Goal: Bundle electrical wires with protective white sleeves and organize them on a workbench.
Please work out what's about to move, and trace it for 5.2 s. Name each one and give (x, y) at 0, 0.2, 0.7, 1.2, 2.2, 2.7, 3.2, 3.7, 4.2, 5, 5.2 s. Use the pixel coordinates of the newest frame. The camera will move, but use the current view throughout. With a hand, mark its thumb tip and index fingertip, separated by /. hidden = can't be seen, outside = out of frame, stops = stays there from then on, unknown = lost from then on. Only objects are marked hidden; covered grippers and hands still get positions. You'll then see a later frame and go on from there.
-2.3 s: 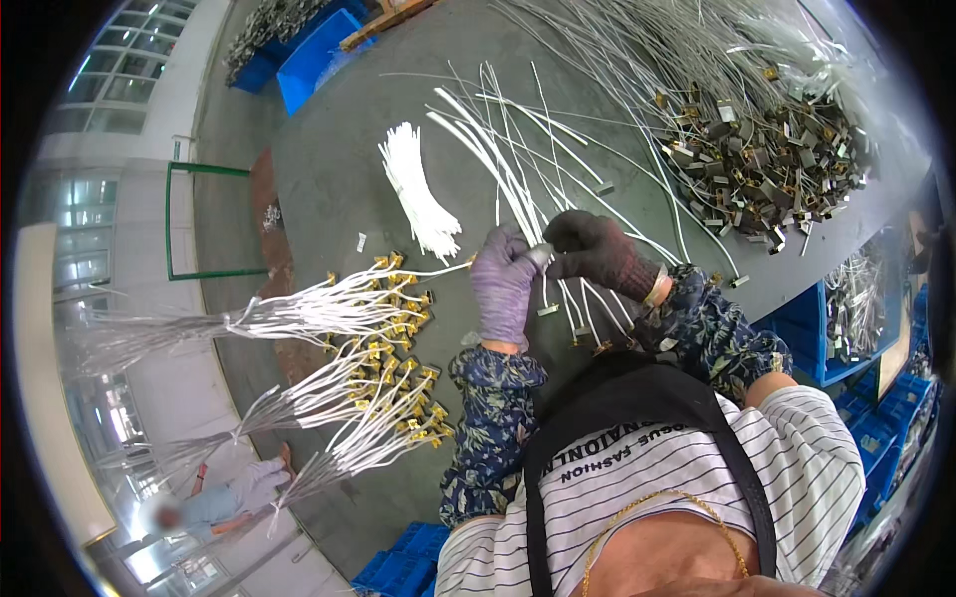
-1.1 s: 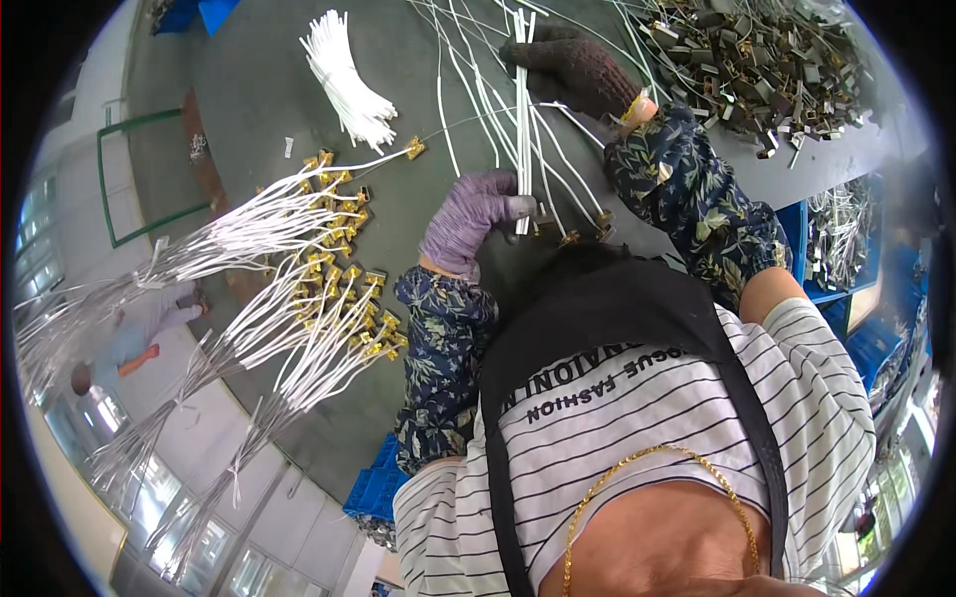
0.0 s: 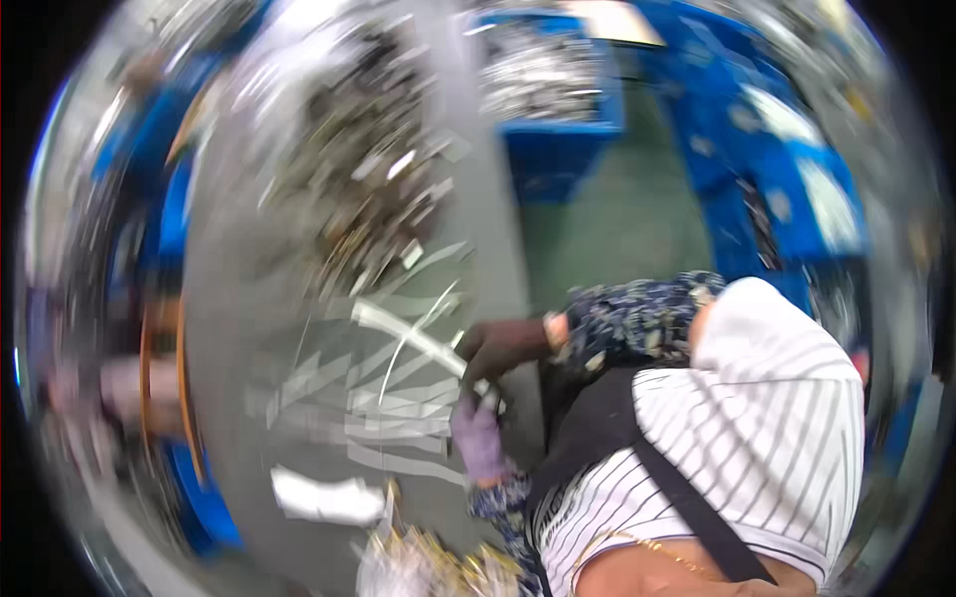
small handful of white sleeves: (426, 343) (492, 322) (591, 259) (654, 197) (679, 161) (694, 145) (698, 149) (720, 129) (758, 200) (716, 253) (706, 270)
single white sleeve: hidden hidden hidden hidden hidden hidden hidden (770, 167) (757, 199) (721, 239) (712, 256)
left hand: (496, 395)/(486, 380) (542, 374)/(540, 373) (625, 299)/(619, 305) (682, 232)/(672, 243) (697, 199)/(693, 207) (713, 184)/(705, 193) (716, 187)/(707, 196) (737, 171)/(734, 179) (773, 235)/(762, 243) (741, 281)/(732, 283) (725, 301)/(719, 301)
right hand: (480, 391)/(469, 385) (530, 370)/(523, 364) (668, 231)/(664, 238) (726, 149)/(722, 157) (762, 179)/(761, 182) (788, 227)/(791, 234) (799, 235)/(800, 237) (781, 148)/(776, 155) (750, 168)/(744, 176) (720, 249)/(717, 253) (713, 269)/(710, 272)

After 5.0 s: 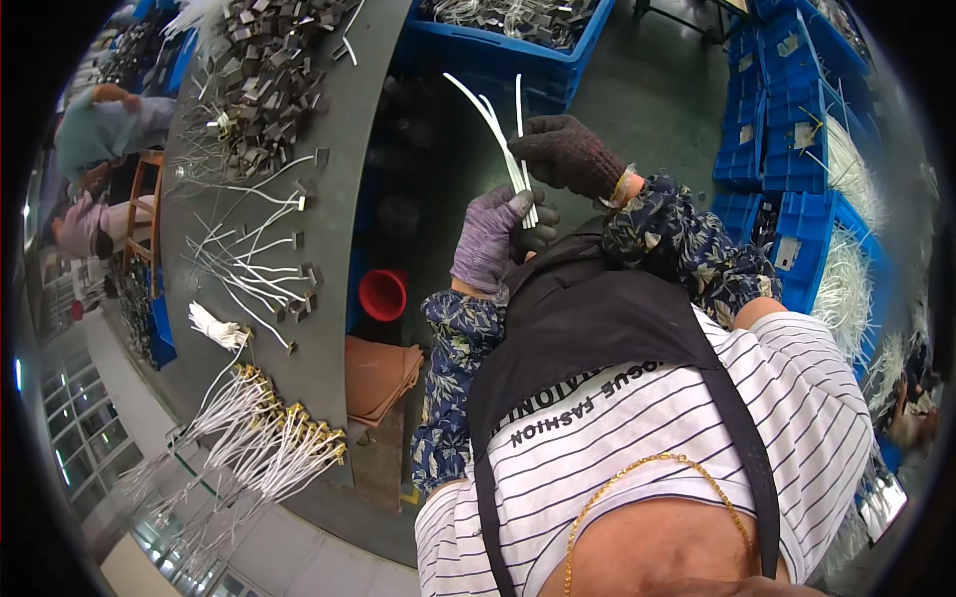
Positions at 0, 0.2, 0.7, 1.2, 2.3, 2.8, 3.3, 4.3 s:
small handful of white sleeves: (503, 146) (488, 166) (429, 174) (392, 199) (326, 171) (281, 200) (279, 212) (321, 244)
single white sleeve: (520, 131) (502, 151) (444, 175) (394, 183) hidden hidden hidden hidden
left hand: (531, 193)/(540, 197) (507, 214)/(518, 214) (464, 227)/(473, 224) (424, 266)/(431, 265) (365, 203)/(378, 207) (326, 207)/(335, 210) (319, 215)/(332, 215) (375, 288)/(383, 287)
right hand: (514, 143)/(518, 151) (496, 166)/(500, 172) (444, 197)/(451, 200) (366, 166)/(367, 167) (296, 141)/(289, 148) (340, 221)/(284, 189) (332, 232)/(285, 200) (274, 228)/(279, 228)

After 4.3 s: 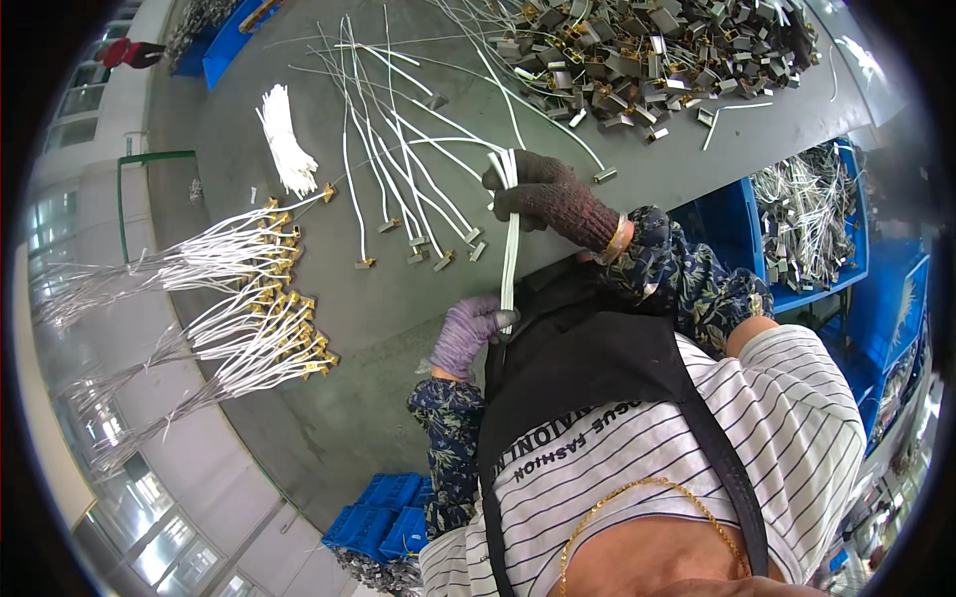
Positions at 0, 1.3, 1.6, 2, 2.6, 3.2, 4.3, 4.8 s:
small handful of white sleeves: (511, 243) (486, 251) (481, 251) (469, 224) (380, 171) (390, 179) (356, 196) (347, 187)
sleeved wire with metal connector: (556, 124) (556, 124) (556, 124) (556, 124) (550, 108) (492, 105) (461, 123) (491, 141)
left hand: (512, 317)/(512, 314) (496, 326)/(496, 324) (488, 323)/(491, 324) (484, 287)/(495, 296) (423, 222)/(430, 223) (439, 224)/(444, 222) (410, 237)/(419, 238) (399, 227)/(407, 226)
right hand: (500, 197)/(496, 192) (477, 188)/(477, 189) (472, 186)/(468, 182) (464, 168)/(456, 162) (594, 173)/(613, 158) (539, 188)/(545, 176) (425, 109)/(429, 88) (429, 62)/(436, 59)

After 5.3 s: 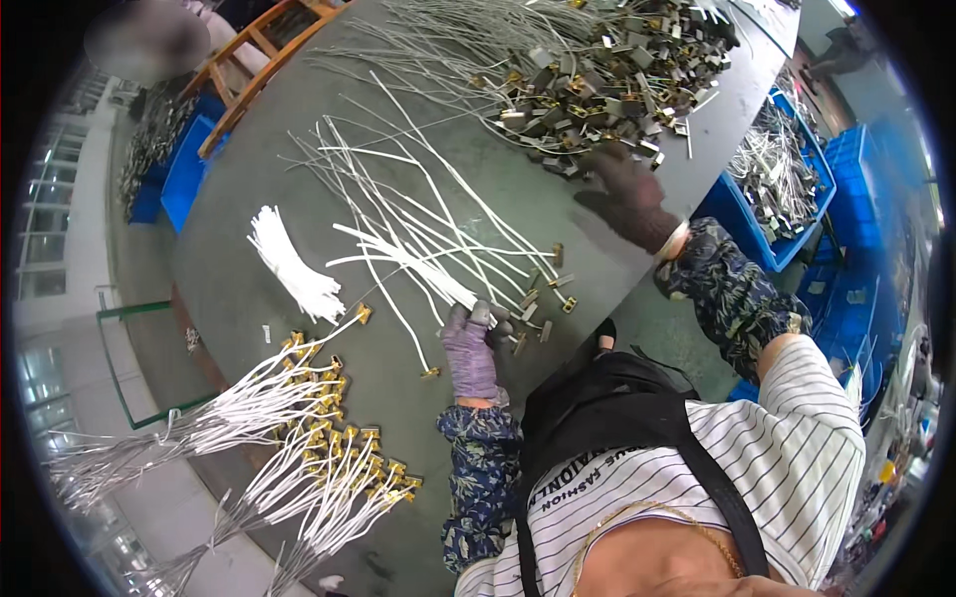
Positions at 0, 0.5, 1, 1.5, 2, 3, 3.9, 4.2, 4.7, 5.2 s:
small handful of white sleeves: (418, 266) (496, 232) (476, 260) (411, 215) (312, 185) (357, 237) (519, 234) (362, 256) (410, 243) (504, 181)
wire with metal connector: (500, 134) (519, 169) (524, 187) (630, 319) (621, 315) (606, 325) (622, 314) (568, 315) hidden hidden
left hand: (483, 300)/(486, 303) (562, 284)/(565, 286) (557, 295)/(557, 293) (500, 224)/(503, 221) (404, 190)/(400, 190) (446, 247)/(449, 246) (576, 290)/(572, 279) (453, 278)/(465, 280) (451, 282)/(452, 288) (552, 218)/(562, 213)
right hand: (577, 194)/(578, 167) (593, 170)/(583, 147) (596, 216)/(592, 191) (714, 368)/(714, 371) (715, 361)/(713, 360) (705, 367)/(704, 370) (693, 361)/(691, 364) (676, 340)/(674, 341) (557, 165)/(546, 131) (620, 271)/(612, 267)

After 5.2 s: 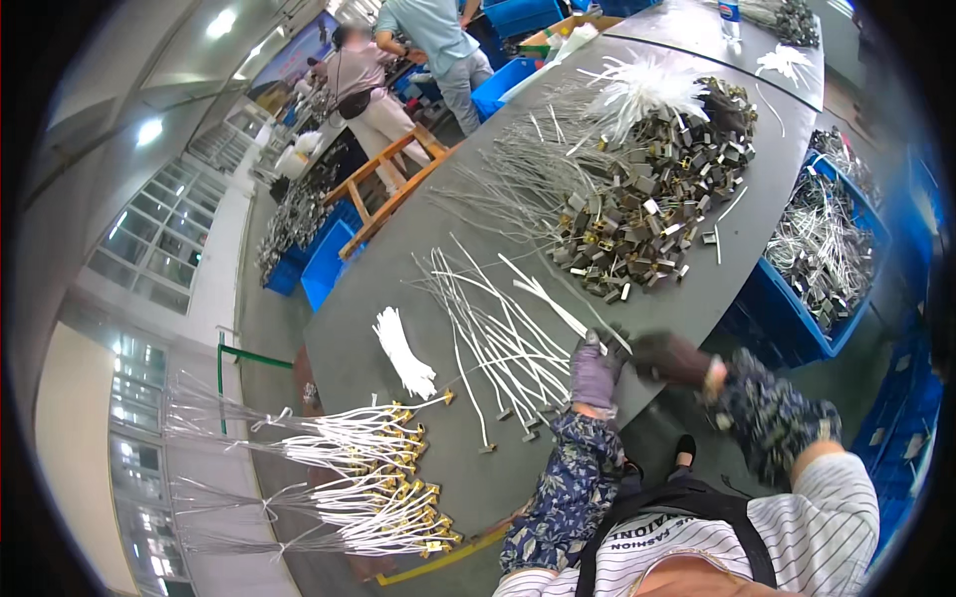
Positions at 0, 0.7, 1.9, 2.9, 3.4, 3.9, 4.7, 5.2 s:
small handful of white sleeves: (553, 304) (445, 292) (526, 334) (611, 303) (547, 278) (531, 293) (516, 321) (611, 331)
wire with metal connector: (580, 298) (644, 405) hidden hidden hidden hidden hidden hidden
wire with metal connector: hidden hidden hidden (641, 298) (674, 400) (661, 406) (552, 345) hidden
left hand: (589, 333)/(601, 329) (500, 306)/(506, 306) (548, 351)/(555, 355) (637, 340)/(653, 337) (586, 310)/(594, 308) (584, 328)/(593, 334) (544, 363)/(541, 369) (629, 354)/(639, 356)
right hand: (644, 374)/(638, 371) (753, 472)/(757, 474) (614, 284)/(611, 267) (674, 374)/(671, 369) (766, 501)/(769, 503) (760, 490)/(762, 491) (609, 372)/(613, 338) (681, 427)/(672, 412)

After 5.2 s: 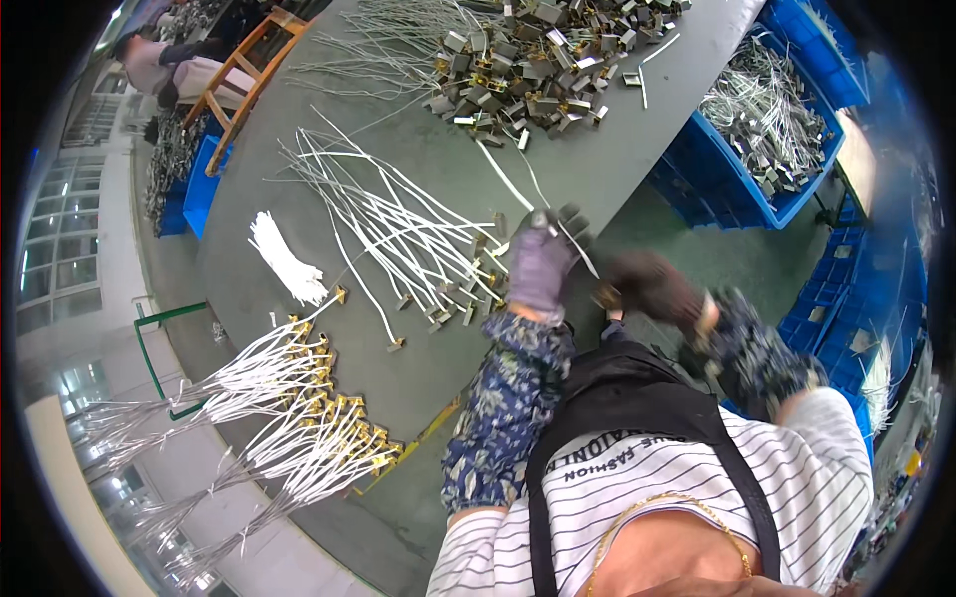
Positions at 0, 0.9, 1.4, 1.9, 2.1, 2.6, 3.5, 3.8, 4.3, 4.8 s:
small handful of white sleeves: (511, 185) (545, 188) hidden hidden hidden hidden hidden hidden hidden hidden
large bundle of white sleeves: (285, 261) (285, 261) (285, 261) (285, 261) (285, 261) (279, 256) (290, 247) (285, 245) (289, 233) (289, 233)
thick handful of white sleeves: hidden hidden hidden hidden hidden hidden (293, 288) (306, 303) (300, 307) (369, 215)
wire with metal connector: (541, 194) (620, 275) (583, 281) (550, 278) (476, 232) (408, 178) hidden hidden hidden hidden
left hand: (538, 210)/(551, 212) (567, 216)/(569, 226) (404, 201)/(417, 195) (484, 230)/(499, 240) (504, 233)/(510, 246) (297, 261)/(289, 281) (293, 278)/(301, 283) (330, 313)/(339, 315) (358, 295)/(369, 284) (435, 232)/(448, 236)
right hand: (613, 296)/(600, 278) (717, 353)/(720, 357) (719, 351)/(721, 355) (672, 330)/(671, 333) (575, 288)/(571, 272) (520, 157)/(512, 124) (313, 262)/(297, 247) (308, 266)/(296, 256) (396, 257)/(384, 244) (509, 172)/(521, 149)

